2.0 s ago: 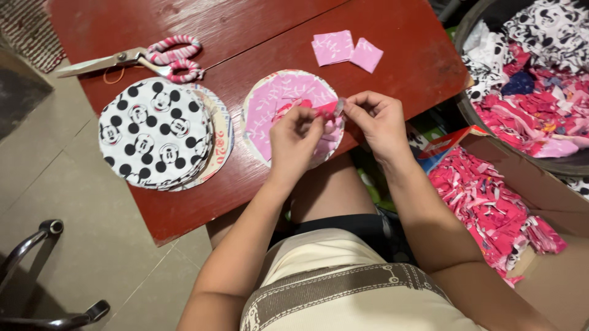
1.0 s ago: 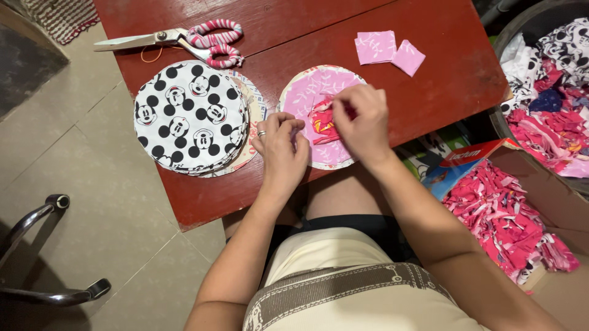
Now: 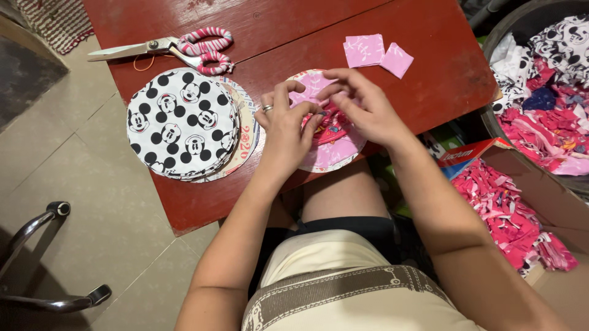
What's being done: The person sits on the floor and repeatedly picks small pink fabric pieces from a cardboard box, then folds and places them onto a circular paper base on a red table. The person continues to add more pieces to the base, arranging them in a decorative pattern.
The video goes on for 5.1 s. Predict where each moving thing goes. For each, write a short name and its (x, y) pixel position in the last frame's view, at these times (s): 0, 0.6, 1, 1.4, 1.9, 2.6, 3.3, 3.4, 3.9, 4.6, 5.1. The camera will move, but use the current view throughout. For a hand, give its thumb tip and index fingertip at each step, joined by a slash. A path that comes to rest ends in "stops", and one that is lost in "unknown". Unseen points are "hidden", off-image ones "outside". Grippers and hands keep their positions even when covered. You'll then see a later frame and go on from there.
hot pink fabric strip: (324, 105) (315, 106) (310, 107) (312, 107) (315, 106) (316, 101) stops
left hand: (320, 120)/(318, 115) (307, 117)/(300, 117) (302, 120)/(294, 125) (301, 122)/(293, 126) (313, 136)/(313, 110) (310, 146)/(306, 137) (314, 146)/(310, 140) (314, 146)/(310, 140) (317, 142)/(313, 138) (311, 147)/(307, 142) (293, 144)/(286, 137)
right hand: (335, 98)/(326, 75) (320, 97)/(318, 72) (315, 96)/(316, 74) (325, 93)/(325, 76) (339, 114)/(323, 109) (321, 148)/(320, 143) (320, 145)/(321, 139) (319, 145)/(322, 140) (322, 143)/(325, 139) (336, 133)/(336, 133) (380, 105)/(377, 108)

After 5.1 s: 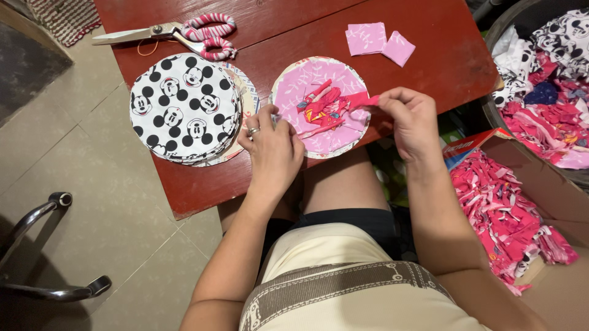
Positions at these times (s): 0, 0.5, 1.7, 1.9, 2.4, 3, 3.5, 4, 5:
rolled hot pink fabric strip: (366, 102) (330, 113) (308, 102) (308, 102) (312, 101) (320, 102) stops
left hand: (295, 138)/(288, 131) (324, 110)/(335, 103) (297, 106)/(288, 97) (298, 109)/(287, 98) (294, 122)/(289, 105) (311, 139)/(303, 103) (299, 149)/(298, 140) (309, 148)/(305, 138) (330, 131)/(324, 126)
right hand: (382, 98)/(379, 101) (342, 107)/(340, 108) (325, 95)/(329, 95) (323, 94)/(329, 95) (338, 87)/(338, 81) (324, 119)/(318, 90) (334, 135)/(335, 129) (313, 143)/(316, 135) (333, 125)/(337, 127)

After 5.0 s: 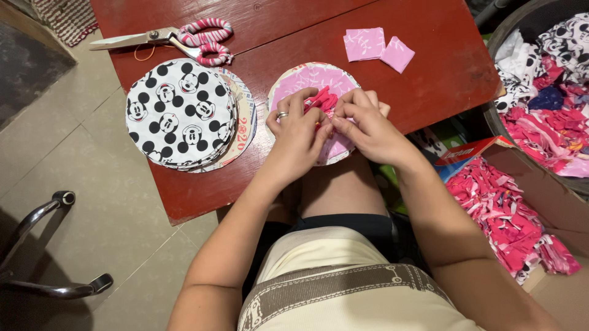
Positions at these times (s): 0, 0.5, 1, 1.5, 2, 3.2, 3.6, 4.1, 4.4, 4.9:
rolled hot pink fabric strip: (327, 101) (322, 104) (319, 108) (319, 106) (316, 108) (344, 104) stops
left hand: (330, 130)/(324, 124) (324, 123)/(318, 121) (321, 126)/(316, 124) (307, 118)/(301, 117) (308, 130)/(298, 130) (326, 150)/(310, 111) (317, 153)/(301, 114) (307, 152)/(290, 117) (312, 152)/(295, 116) (345, 150)/(336, 112)
right hand: (333, 124)/(337, 126) (332, 119)/(334, 123) (324, 120)/(324, 128) (335, 105)/(341, 114) (327, 102)/(343, 100) (330, 148)/(336, 111) (309, 157)/(320, 104) (302, 145)/(310, 109) (319, 140)/(322, 103) (375, 144)/(376, 109)

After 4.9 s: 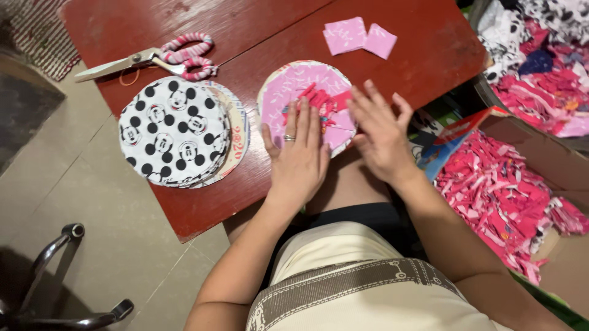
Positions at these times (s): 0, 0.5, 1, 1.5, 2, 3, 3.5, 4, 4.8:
folded hot pink fabric scrap: hidden hidden hidden (484, 154) (447, 142) (351, 133) (349, 136) (333, 142) (275, 143)
left hand: (327, 145)/(311, 109) (425, 187)/(438, 166) (441, 184)/(462, 171) (462, 180)/(472, 170) (433, 160)/(437, 149) (341, 153)/(340, 145) (342, 155)/(339, 146) (318, 147)/(320, 143) (260, 152)/(264, 152)
right hand: (352, 134)/(349, 100) (544, 163)/(542, 160) (499, 173)/(500, 165) (488, 160)/(490, 159) (439, 158)/(442, 156) (352, 148)/(351, 144) (351, 150)/(349, 145) (346, 143)/(344, 142) (300, 102)/(304, 99)

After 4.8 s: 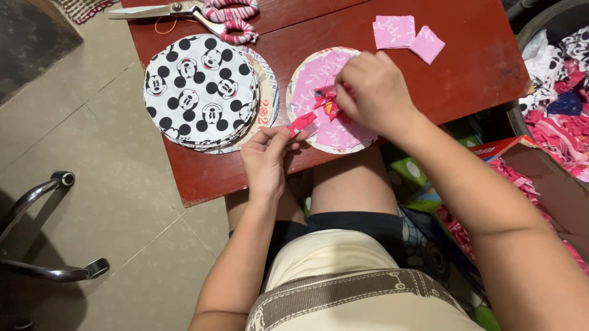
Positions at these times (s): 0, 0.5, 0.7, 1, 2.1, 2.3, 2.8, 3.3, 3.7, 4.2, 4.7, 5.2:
folded hot pink fabric scrap: (302, 123) (306, 125) (315, 124) (332, 126) (326, 130) (328, 129) (327, 129) (330, 127) (352, 126) (353, 99) (347, 95) (353, 93)
left hand: (284, 129)/(288, 131) (292, 130)/(295, 129) (301, 130)/(305, 129) (322, 135)/(324, 131) (311, 133)/(315, 134) (313, 133)/(317, 134) (313, 132)/(318, 133) (316, 130)/(322, 130) (339, 127)/(340, 127) (345, 97)/(341, 88) (342, 83)/(336, 64) (342, 128)/(336, 98)
right hand: (339, 87)/(345, 84) (343, 110)/(344, 105) (340, 118)/(340, 110) (337, 136)/(340, 128) (384, 93)/(382, 94) (374, 86)/(372, 89) (348, 101)/(348, 93) (349, 104)/(345, 96) (347, 133)/(344, 116) (362, 104)/(363, 98) (353, 94)/(359, 83) (360, 111)/(353, 91)

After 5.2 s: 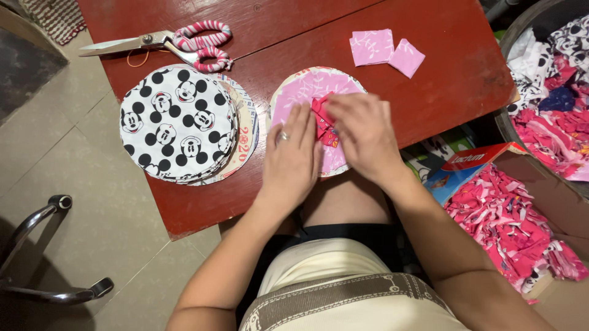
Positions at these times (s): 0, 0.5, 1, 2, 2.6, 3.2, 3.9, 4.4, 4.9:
thin pink fabric scrap: hidden hidden hidden hidden hidden hidden (504, 190) (487, 201) (479, 208)
left hand: (320, 143)/(311, 113) (333, 158)/(319, 116) (347, 156)/(339, 114) (350, 162)/(344, 119) (423, 219)/(433, 183) (455, 226)/(465, 210) (481, 211)/(485, 205) (479, 207)/(487, 192) (469, 212)/(473, 206)
right hand: (337, 125)/(327, 105) (325, 147)/(327, 102) (368, 159)/(364, 124) (357, 163)/(356, 140) (444, 190)/(443, 191) (499, 180)/(499, 176) (510, 188)/(503, 187) (496, 204)/(494, 197) (484, 213)/(479, 211)

